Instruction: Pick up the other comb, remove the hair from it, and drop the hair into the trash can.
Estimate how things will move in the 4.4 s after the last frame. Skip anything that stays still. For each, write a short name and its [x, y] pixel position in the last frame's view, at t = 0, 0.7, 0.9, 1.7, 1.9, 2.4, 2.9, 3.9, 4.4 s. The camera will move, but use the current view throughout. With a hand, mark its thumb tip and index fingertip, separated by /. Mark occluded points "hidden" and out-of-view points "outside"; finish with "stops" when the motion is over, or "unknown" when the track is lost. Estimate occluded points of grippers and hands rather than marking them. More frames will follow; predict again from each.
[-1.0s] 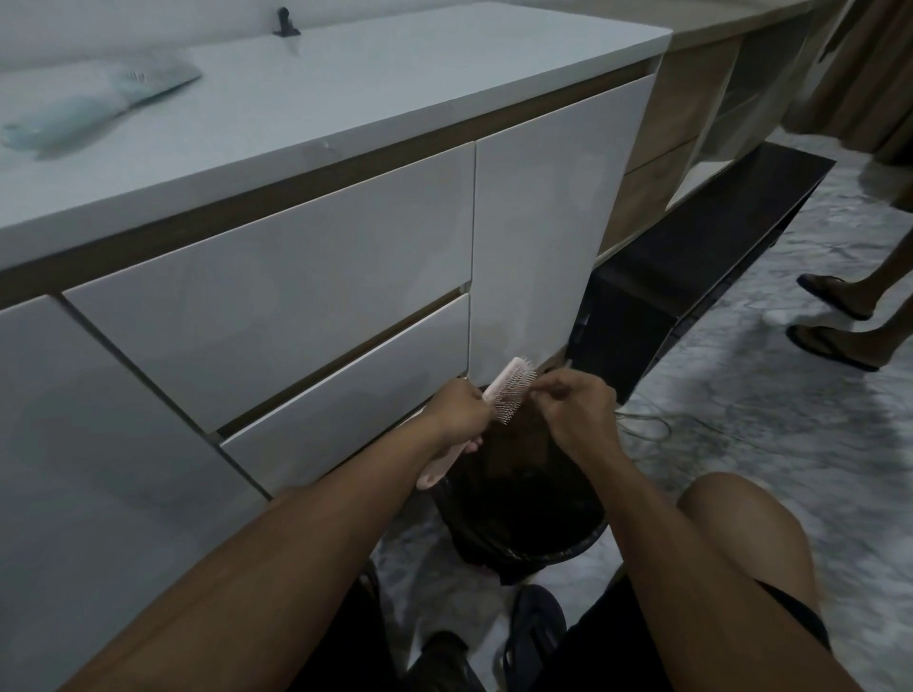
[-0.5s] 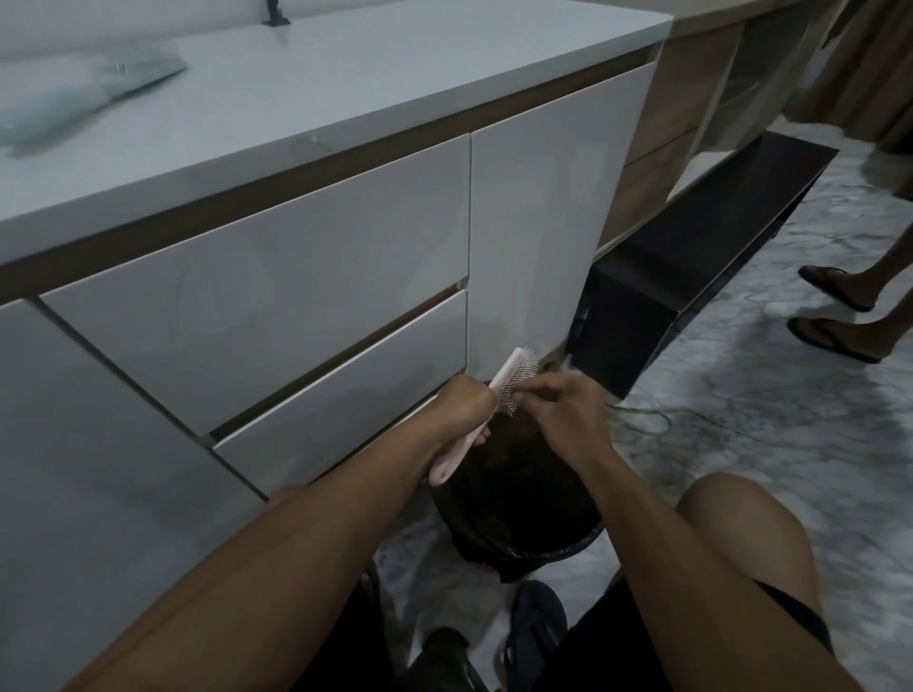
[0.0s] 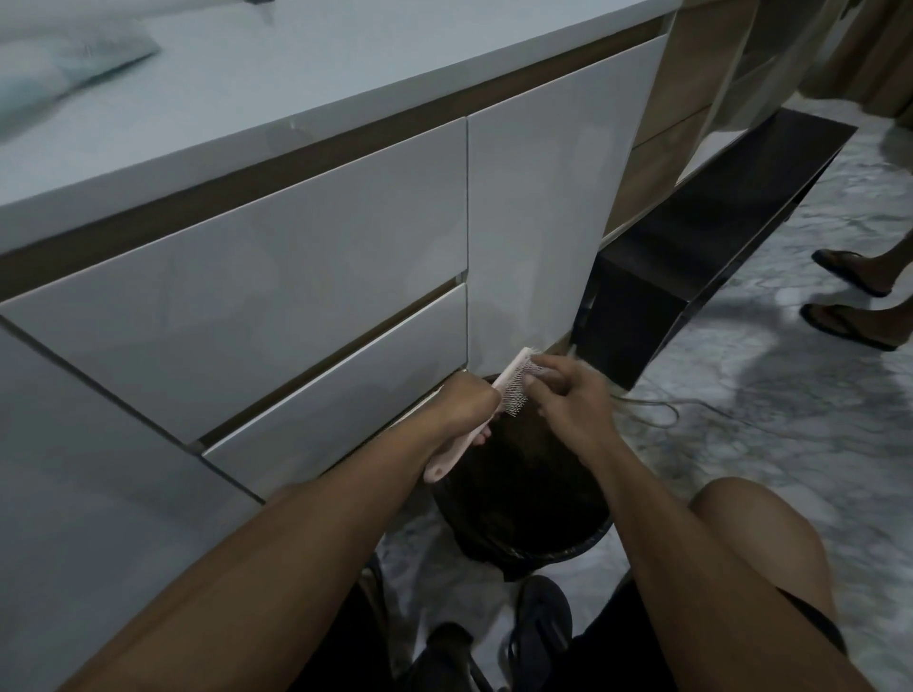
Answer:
pale pink hairbrush comb: [494, 397] [499, 390] [496, 393] [486, 380] [481, 382] [490, 388] [493, 387] [489, 403] [477, 399]
left hand: [490, 404]/[498, 412] [495, 397]/[505, 402] [489, 400]/[497, 404] [485, 384]/[490, 386] [480, 384]/[480, 386] [492, 398]/[493, 391] [490, 403]/[497, 381] [486, 413]/[495, 412] [476, 399]/[486, 403]
right hand: [525, 379]/[529, 359] [533, 365]/[533, 355] [541, 368]/[542, 362] [547, 366]/[538, 365] [543, 372]/[535, 369] [539, 369]/[545, 362] [505, 378]/[502, 380] [538, 359]/[539, 344] [497, 386]/[515, 343]

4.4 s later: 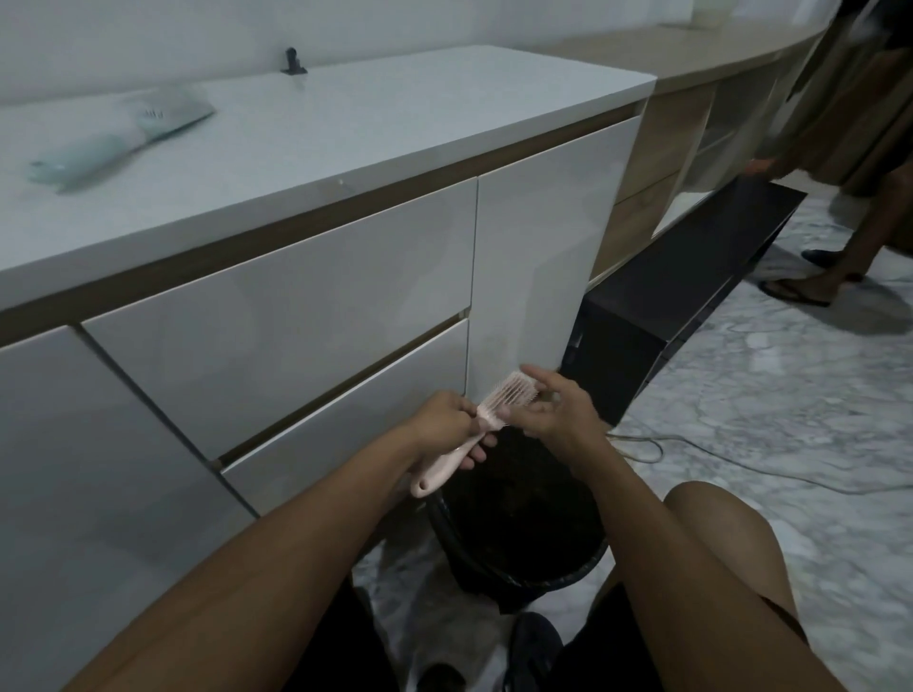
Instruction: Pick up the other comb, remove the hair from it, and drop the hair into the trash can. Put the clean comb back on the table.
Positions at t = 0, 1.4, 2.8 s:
pale pink hairbrush comb: [482, 425] [378, 175] [23, 119]
left hand: [481, 424]/[490, 429] [374, 194]/[362, 177] [24, 115]/outside
right hand: [501, 412]/[516, 374] [468, 93]/[472, 85] [101, 77]/[69, 64]

